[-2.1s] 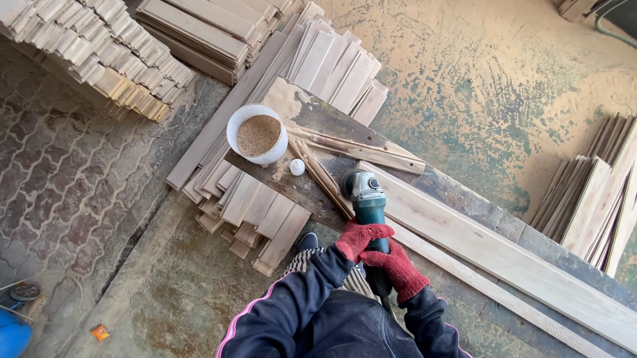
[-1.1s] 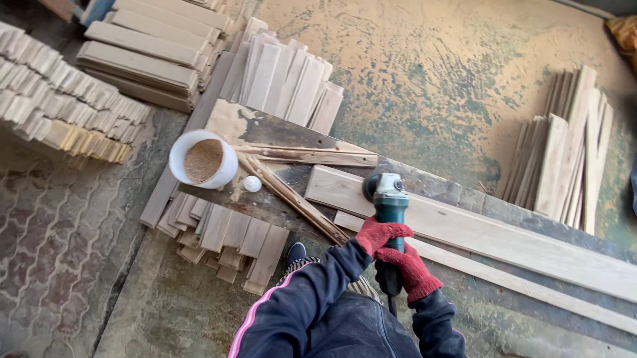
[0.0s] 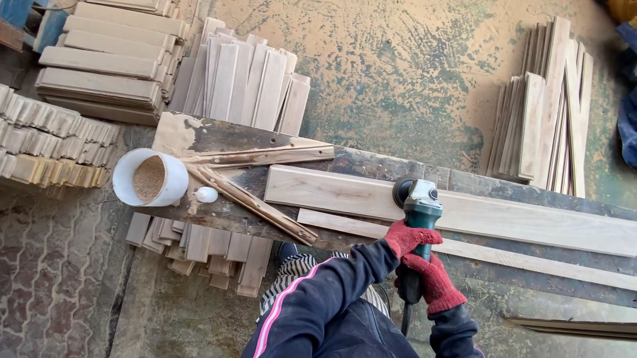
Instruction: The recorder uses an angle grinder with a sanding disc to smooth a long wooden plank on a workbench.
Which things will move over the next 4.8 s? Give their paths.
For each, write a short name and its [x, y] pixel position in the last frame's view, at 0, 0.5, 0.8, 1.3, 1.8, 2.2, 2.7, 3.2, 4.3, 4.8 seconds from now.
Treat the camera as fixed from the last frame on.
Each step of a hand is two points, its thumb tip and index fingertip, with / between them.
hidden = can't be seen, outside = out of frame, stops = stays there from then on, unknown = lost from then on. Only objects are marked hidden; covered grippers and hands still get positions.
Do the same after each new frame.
teal angle grinder: [418, 227] [361, 211] [312, 205] [360, 228] [313, 218] [332, 220] [316, 222] [348, 226] [362, 214] [453, 229]
left hand: [436, 240]/[427, 233] [376, 219]/[370, 216] [327, 205]/[321, 205] [374, 243]/[367, 230] [326, 224]/[323, 218] [347, 228]/[343, 219] [329, 232]/[325, 224] [360, 235]/[355, 227] [376, 212]/[362, 206] [474, 238]/[459, 229]
right hand: [408, 258]/[406, 255] [358, 245]/[357, 240] [300, 245]/[309, 233] [355, 267]/[354, 261] [314, 258]/[316, 246] [330, 261]/[334, 249] [322, 263]/[323, 249] [346, 265]/[349, 260] [352, 251]/[362, 242] [449, 263]/[443, 257]

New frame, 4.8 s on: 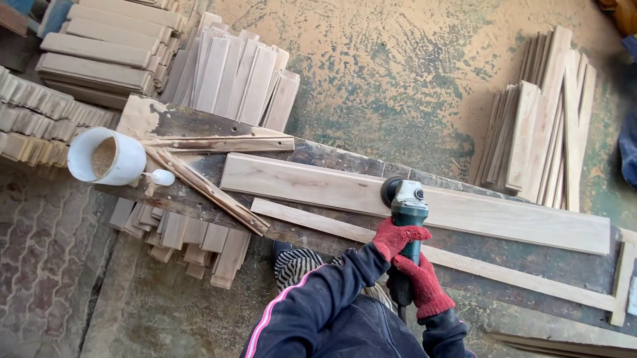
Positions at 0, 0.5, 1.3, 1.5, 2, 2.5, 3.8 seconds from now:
teal angle grinder: [407, 227] [353, 210] [281, 196] [321, 204] [347, 224] [268, 217] [335, 226]
long wide wooden plank: [420, 205] [420, 205] [420, 205] [420, 205] [412, 205] [401, 220] [385, 204]
left hand: [424, 236]/[415, 227] [368, 214]/[362, 208] [296, 192]/[289, 193] [340, 206]/[331, 200] [363, 230]/[357, 224] [274, 223]/[280, 205] [339, 241]/[342, 228]
right hand: [399, 260]/[397, 255] [351, 246]/[352, 237] [260, 234]/[275, 224] [306, 240]/[318, 234] [421, 206]/[446, 187] [409, 220]/[440, 206] [318, 266]/[333, 254]

